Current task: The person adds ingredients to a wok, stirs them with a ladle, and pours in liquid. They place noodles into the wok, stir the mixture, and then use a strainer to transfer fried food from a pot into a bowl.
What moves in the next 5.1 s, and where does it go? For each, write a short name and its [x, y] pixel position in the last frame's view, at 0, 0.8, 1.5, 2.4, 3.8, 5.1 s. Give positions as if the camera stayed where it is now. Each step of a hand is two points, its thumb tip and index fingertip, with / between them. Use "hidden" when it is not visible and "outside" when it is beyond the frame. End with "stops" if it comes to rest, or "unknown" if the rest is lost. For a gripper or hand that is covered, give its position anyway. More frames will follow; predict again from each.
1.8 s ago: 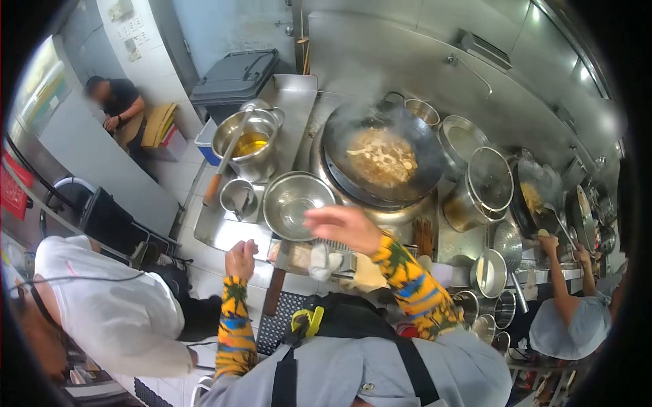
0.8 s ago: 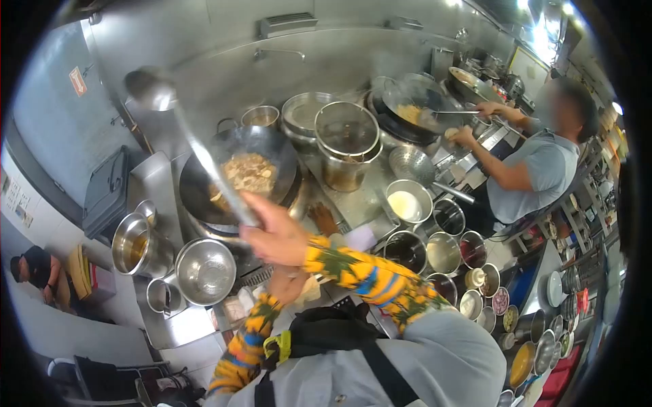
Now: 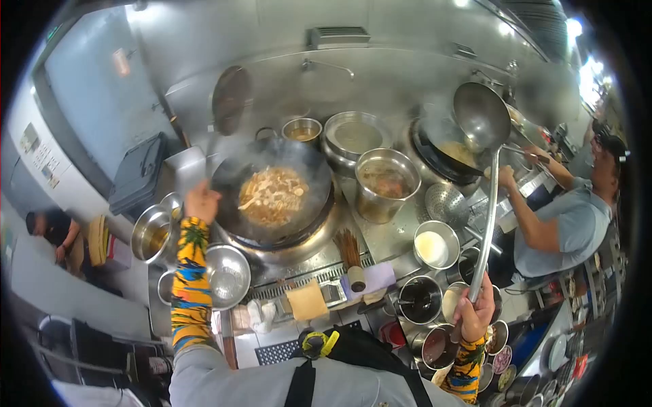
long steel ladle with wooden handle: [493, 193] [406, 189] [391, 186] [403, 189] [389, 191] [403, 206]
wire mesh strainer: [231, 102] [232, 114] [226, 165] [323, 172] [302, 174] [311, 195]
left hand: [215, 195]/[214, 186] [188, 224]/[188, 208] [204, 290]/[205, 274] [294, 294]/[295, 278] [284, 297]/[283, 279] [298, 307]/[298, 287]
right hand: [463, 298]/[481, 267] [425, 226]/[424, 214] [411, 205]/[418, 205] [433, 215]/[427, 205] [427, 222]/[420, 200] [434, 209]/[438, 214]

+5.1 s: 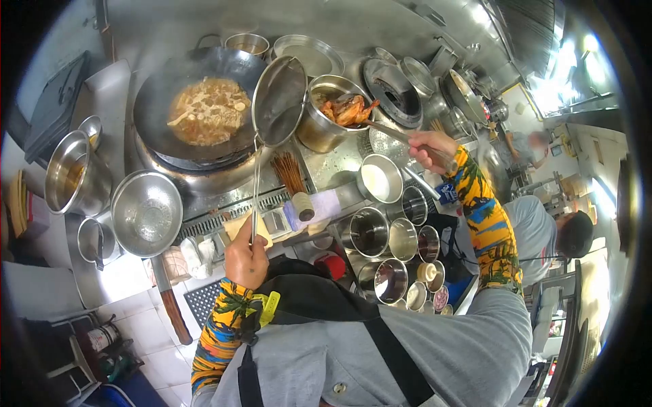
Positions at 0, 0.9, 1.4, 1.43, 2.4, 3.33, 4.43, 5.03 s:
long steel ladle with wooden handle: [385, 129] [395, 145] [405, 147] [411, 150] [420, 158] [427, 159] [418, 153] [438, 121]
wire mesh strainer: [279, 102] [194, 83] [59, 162] stops
shallow steel bowl: [146, 213] [146, 213] [146, 213] [146, 213] [148, 223] [269, 141] [336, 84] [352, 78]
large fried half chicken: [348, 110] [362, 113] [378, 109] [381, 110] [398, 116] [410, 120] [337, 94] [365, 89]
left hand: [258, 241]/[255, 216] [195, 230]/[187, 209] [79, 248]/[84, 236] [78, 251]/[84, 237] [134, 266]/[131, 264] [233, 170]/[229, 165] [314, 109]/[309, 104] [338, 82]/[333, 81]
right hand: [412, 140]/[415, 145] [431, 167]/[423, 166] [431, 169]/[424, 166] [431, 169]/[425, 165] [435, 180]/[426, 172] [435, 180]/[426, 172] [422, 200]/[417, 174] [422, 183]/[434, 161]

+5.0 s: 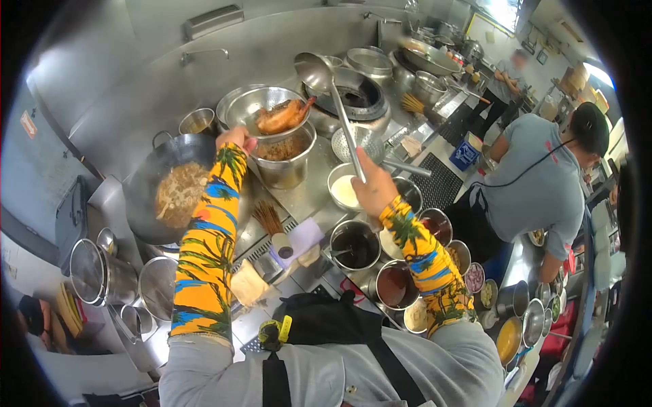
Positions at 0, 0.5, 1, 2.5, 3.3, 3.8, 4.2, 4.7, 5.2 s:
long steel ladle with wooden handle: [339, 110] [315, 142] [299, 146] [301, 139] [290, 154] [292, 157] [284, 162] [293, 152] [301, 153]
wire mesh strainer: [88, 272] [88, 272] [88, 272] [88, 272] [88, 272] [88, 272] [88, 272] [88, 272] [79, 237]
shallow steel bowl: [265, 114] [260, 101] [265, 97] [247, 108] [254, 115] [129, 238] [125, 299] [149, 283] [149, 283]
large fried half chicken: [282, 116] [275, 102] [281, 101] [263, 110] [270, 115] [147, 229] [142, 302] [159, 291] [159, 291]
batch of small fried chicken pieces: [280, 150] [280, 150] [280, 150] [274, 146] [274, 151] [267, 147] [264, 148] [269, 144] [273, 141]
left hand: [244, 130]/[242, 130] [234, 118]/[233, 117] [238, 115]/[239, 114] [228, 130]/[228, 131] [237, 136]/[243, 138] [147, 272]/[144, 273] [160, 321]/[159, 323] [128, 334]/[139, 328] [113, 304]/[113, 295]
right hand: [356, 180]/[361, 150] [352, 184]/[341, 161] [324, 173]/[320, 169] [319, 127]/[319, 132] [318, 141]/[318, 147] [318, 142]/[315, 147] [312, 144]/[309, 147] [321, 143]/[316, 145] [327, 143]/[324, 151]

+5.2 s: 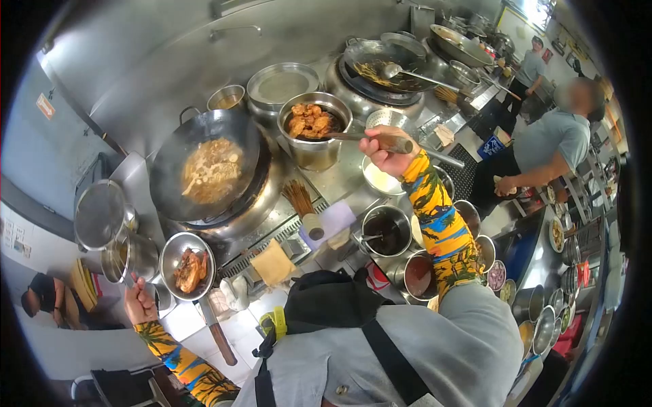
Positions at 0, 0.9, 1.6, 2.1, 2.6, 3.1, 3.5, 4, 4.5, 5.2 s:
long steel ladle with wooden handle: [344, 136] [355, 127] [350, 124] [366, 140] [334, 130] [343, 129] [336, 131] [339, 136] [348, 136] [361, 118]
wire mesh strainer: [100, 216] [279, 96] [307, 117] [294, 94] [309, 82] [295, 82] [288, 81] [263, 101] [245, 118] [268, 114]
batch of small fried chicken pieces: [310, 121] [311, 107] [315, 112] [302, 88] [311, 76] [301, 74] [290, 73] [262, 100] [253, 117] [272, 115]
left hand: [135, 284]/[134, 275] [263, 191]/[270, 183] [285, 199]/[287, 193] [250, 186]/[256, 176] [251, 175]/[260, 165] [244, 171]/[252, 160] [240, 174]/[244, 167] [236, 191]/[241, 184] [231, 207]/[234, 201] [257, 201]/[261, 197]
right hand: [371, 129]/[368, 136] [388, 131]/[386, 133] [369, 189]/[370, 155] [382, 181]/[381, 153] [367, 159]/[363, 146] [349, 135]/[351, 139] [339, 130]/[341, 129] [362, 128]/[362, 132] [369, 132]/[370, 136] [392, 117]/[394, 122]

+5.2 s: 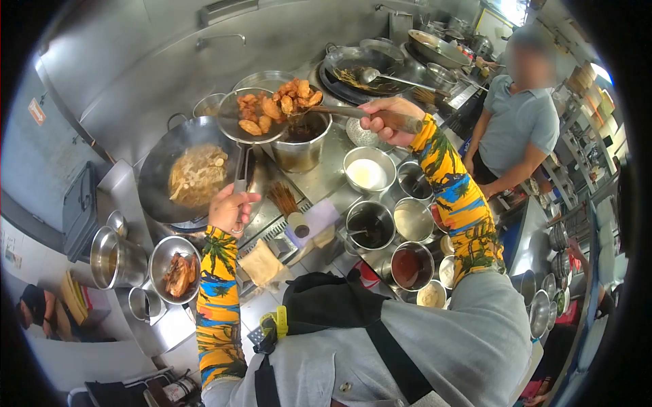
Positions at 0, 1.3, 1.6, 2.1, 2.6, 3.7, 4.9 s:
long steel ladle with wooden handle: [339, 111] [332, 126] [322, 126] [320, 133] [327, 134] [355, 133] [313, 127]
wire mesh strainer: [253, 116] [288, 117] [289, 118] [286, 121] [285, 120] [291, 122] [269, 82]
batch of small fried chicken pieces: [258, 113] [294, 110] [293, 111] [291, 117] [289, 116] [300, 115] [279, 73]
left hand: [244, 194]/[247, 191] [276, 191]/[277, 187] [275, 191]/[279, 187] [278, 190]/[281, 189] [274, 192]/[274, 188] [272, 194]/[276, 186] [226, 169]/[235, 157]
right hand: [367, 108]/[369, 114] [350, 168]/[349, 144] [346, 186]/[341, 155] [349, 196]/[342, 166] [350, 192]/[346, 162] [351, 184]/[362, 162] [347, 166]/[335, 147]

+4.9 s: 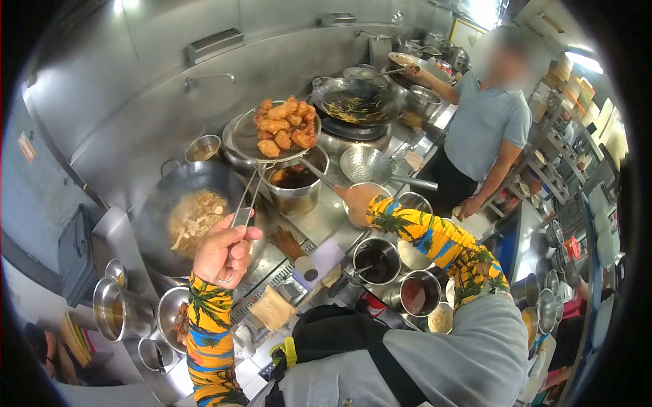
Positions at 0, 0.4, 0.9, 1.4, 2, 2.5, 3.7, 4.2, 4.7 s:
long steel ladle with wooden handle: [316, 173] [307, 179] [305, 176] [306, 179] [301, 172] [316, 175] [336, 172] [350, 163] [348, 145]
wire mesh strainer: [275, 134] [257, 140] [249, 141] [262, 127] [265, 120] [267, 125] [249, 159] [251, 168] [296, 163]
batch of small fried chicken pieces: [284, 125] [265, 132] [256, 135] [269, 122] [272, 115] [273, 119] [256, 152] [260, 163] [303, 158]
left hand: [239, 230]/[245, 216] [229, 226]/[236, 213] [224, 220]/[232, 207] [226, 212]/[237, 200] [232, 207]/[240, 195] [237, 210]/[244, 199] [232, 241]/[236, 230] [250, 244]/[252, 239] [285, 237]/[288, 233]
right hand: [354, 210]/[339, 191] [338, 211]/[331, 193] [331, 204]/[323, 193] [315, 183]/[317, 184] [303, 173]/[306, 177] [335, 176]/[332, 178] [362, 168]/[360, 172] [377, 155]/[378, 158] [376, 148]/[374, 148]

